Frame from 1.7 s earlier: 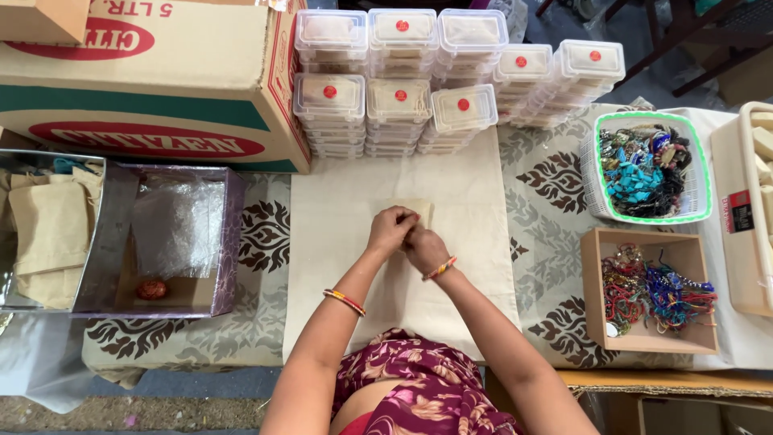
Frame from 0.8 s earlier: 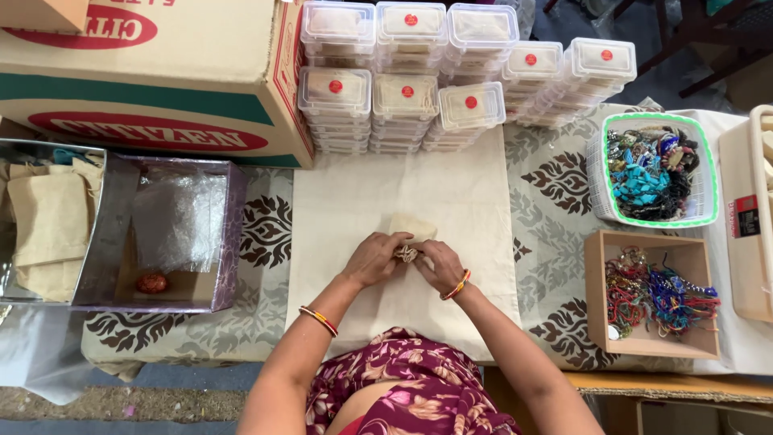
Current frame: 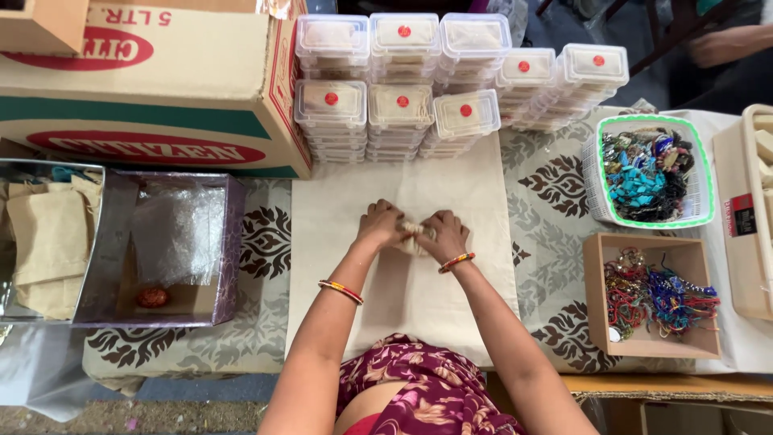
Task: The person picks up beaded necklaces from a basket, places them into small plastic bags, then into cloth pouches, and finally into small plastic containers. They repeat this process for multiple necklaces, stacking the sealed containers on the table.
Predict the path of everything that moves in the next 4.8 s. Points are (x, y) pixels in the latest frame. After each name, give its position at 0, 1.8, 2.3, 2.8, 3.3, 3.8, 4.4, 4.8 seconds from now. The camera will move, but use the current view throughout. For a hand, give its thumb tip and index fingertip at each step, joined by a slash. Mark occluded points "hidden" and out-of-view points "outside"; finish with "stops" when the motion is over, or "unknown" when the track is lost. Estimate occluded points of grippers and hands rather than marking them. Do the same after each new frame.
cream cloth drawstring pouch: (412, 233) (409, 260) (412, 257) (414, 253) (374, 229) (443, 202) (471, 209) (452, 214)
small clear plastic container: hidden hidden hidden (618, 365) (416, 251) (420, 252) (424, 254) (415, 232)
left hand: (410, 235)/(402, 216) (410, 254)/(399, 256) (412, 248)/(402, 251) (412, 243)/(406, 248) (372, 221)/(373, 228) (439, 218)/(434, 203) (418, 283)/(404, 225) (410, 253)/(403, 218)

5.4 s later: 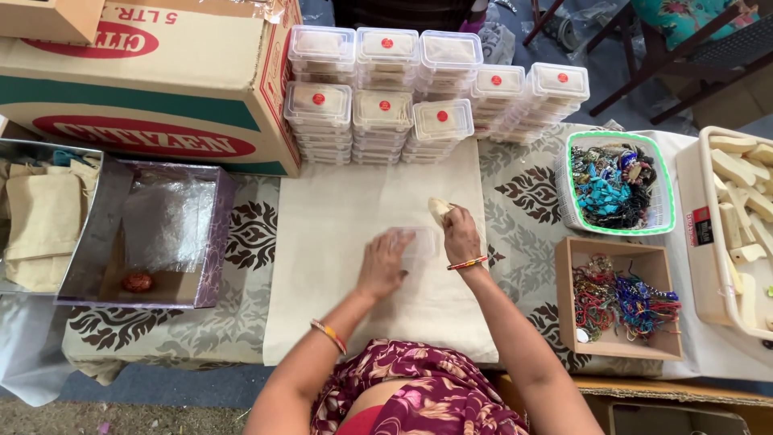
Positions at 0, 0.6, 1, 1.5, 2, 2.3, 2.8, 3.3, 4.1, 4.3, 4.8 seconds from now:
cream cloth drawstring pouch: (440, 210) (434, 231) (432, 228) (416, 214) (465, 188) (425, 227) (409, 261) (389, 244) (405, 245) (403, 244) (408, 248)
small clear plastic container: (412, 243) (407, 244) (409, 243) (408, 229) (419, 252) (399, 228) (398, 232) (388, 244) (404, 243) (401, 241) (408, 244)
left hand: (407, 277)/(413, 235) (411, 255)/(409, 233) (412, 254)/(406, 230) (407, 227)/(401, 215) (414, 264)/(404, 228) (398, 240)/(393, 214) (385, 215)/(374, 214) (399, 246)/(371, 238) (404, 269)/(400, 241) (404, 268)/(400, 237) (403, 265)/(405, 241)
right hand: (445, 222)/(445, 219) (436, 255)/(432, 240) (432, 250)/(429, 237) (415, 236)/(419, 225) (454, 203)/(456, 197) (435, 232)/(445, 215) (420, 260)/(408, 251) (397, 238)/(394, 235) (418, 259)/(408, 241) (416, 258)/(408, 241) (421, 258)/(415, 245)

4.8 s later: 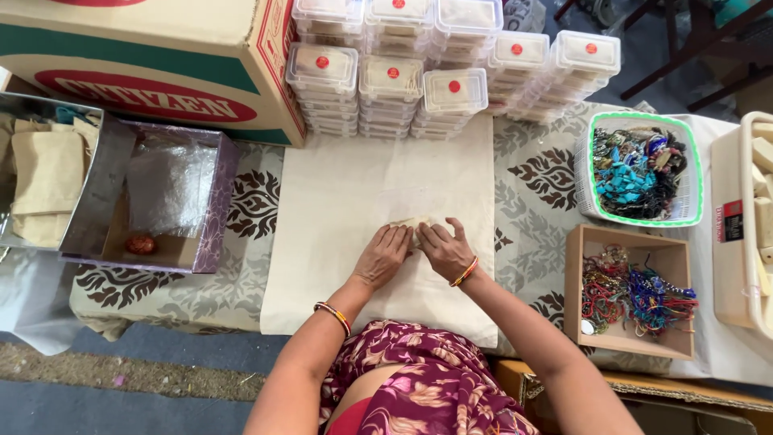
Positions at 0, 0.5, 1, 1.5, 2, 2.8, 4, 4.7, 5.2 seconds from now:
cream cloth drawstring pouch: (412, 232) (410, 234) (404, 241) (408, 234) (418, 224) (430, 226) (430, 223) (437, 180) hidden
small clear plastic container: (412, 228) (408, 231) (407, 232) (407, 231) (418, 219) (430, 222) (429, 219) (436, 176) (504, 142)
left hand: (406, 250)/(408, 225) (411, 253)/(410, 230) (402, 252)/(414, 237) (401, 244)/(398, 217) (404, 234)/(405, 209) (411, 241)/(416, 201) (408, 233)/(417, 206) (416, 219)/(404, 164) (365, 256)/(370, 194)
right hand: (424, 244)/(419, 229) (416, 241)/(414, 222) (424, 241)/(415, 223) (421, 241)/(420, 208) (429, 234)/(441, 199) (445, 242)/(459, 200) (443, 237)/(453, 215) (462, 195)/(468, 170) (524, 155)/(521, 144)

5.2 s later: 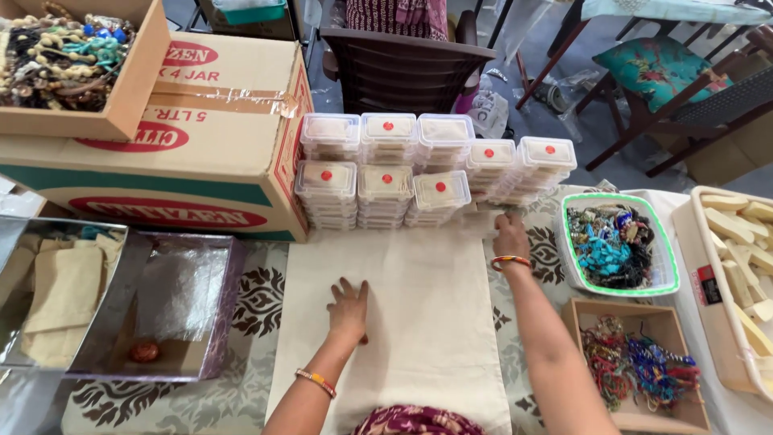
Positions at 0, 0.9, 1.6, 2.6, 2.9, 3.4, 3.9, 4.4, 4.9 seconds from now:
small clear plastic container: (482, 222) hidden (466, 215) stops
black beaded necklace: hidden hidden (634, 256) (615, 269) (607, 269) (646, 226) (461, 303) (402, 343) (413, 341)
left hand: (362, 345)/(362, 282) (357, 345)/(359, 282) (359, 341)/(359, 279) (356, 346)/(357, 281) (359, 347)/(359, 282) (358, 349)/(358, 284) (445, 289)/(436, 255) (397, 325)/(393, 321) (417, 310)/(409, 314)
right hand: (501, 234)/(497, 225) (427, 211)/(448, 192) (589, 252)/(606, 250) (618, 253)/(640, 252) (615, 252)/(630, 244) (691, 211)/(705, 194) (519, 250)/(521, 224) (412, 322)/(408, 314) (436, 319)/(434, 310)

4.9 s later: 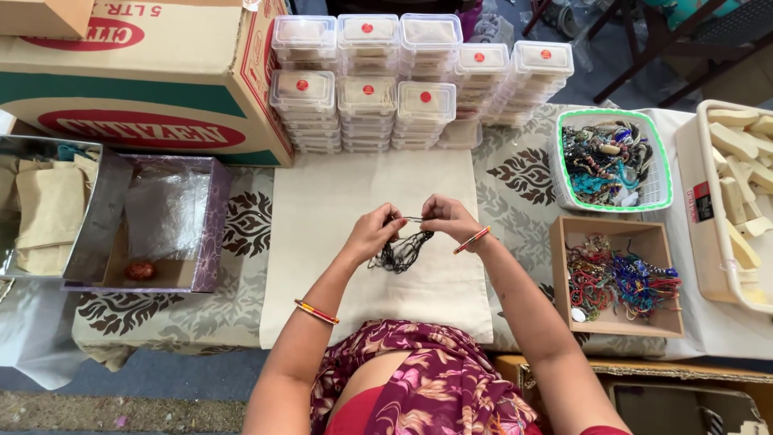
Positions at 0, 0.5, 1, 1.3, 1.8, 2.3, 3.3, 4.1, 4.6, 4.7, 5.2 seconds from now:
black beaded necklace: (401, 248) (409, 227) (402, 226) (393, 230) (404, 246) (398, 234) (394, 240) (406, 214) (391, 220) (389, 223) (405, 216)
left hand: (405, 219)/(398, 224) (382, 218)/(381, 207) (402, 216)/(408, 216) (377, 213)/(377, 206) (394, 231)/(386, 227) (389, 215)/(391, 220) (396, 212)/(402, 217) (385, 210)/(396, 218) (384, 182)/(392, 182) (387, 188)/(388, 183) (396, 209)/(403, 223)
right hand: (424, 228)/(423, 220) (444, 210)/(439, 206) (422, 235)/(414, 207) (418, 225)/(413, 219) (409, 224)/(404, 216) (409, 220)/(407, 213) (421, 205)/(416, 205) (414, 197)/(408, 194) (386, 240)/(386, 241) (386, 244)/(390, 244) (411, 207)/(413, 206)

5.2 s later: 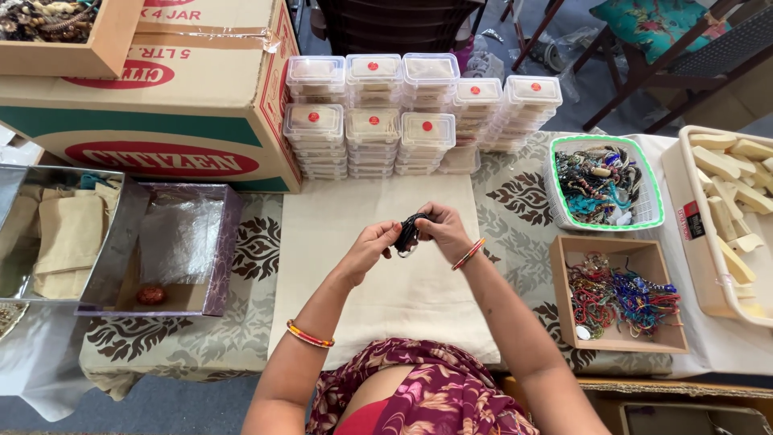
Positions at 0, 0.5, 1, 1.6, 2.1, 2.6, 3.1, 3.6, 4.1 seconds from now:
black beaded necklace: (408, 232) (395, 228) (408, 223) (403, 216) (384, 212) (401, 220) (391, 226) (403, 235) (401, 222)
left hand: (400, 226)/(406, 239) (388, 205)/(386, 203) (394, 226)/(395, 229) (398, 215)/(397, 212) (388, 216)/(384, 214) (397, 223)/(404, 218) (395, 221)/(398, 222) (401, 227)/(406, 228) (397, 221)/(404, 219)
right hand: (414, 224)/(415, 223) (397, 235)/(387, 233) (414, 220)/(409, 207) (415, 214)/(417, 213) (393, 240)/(391, 228) (400, 224)/(400, 194) (400, 242)/(392, 209) (405, 231)/(400, 225) (406, 212)/(406, 206)

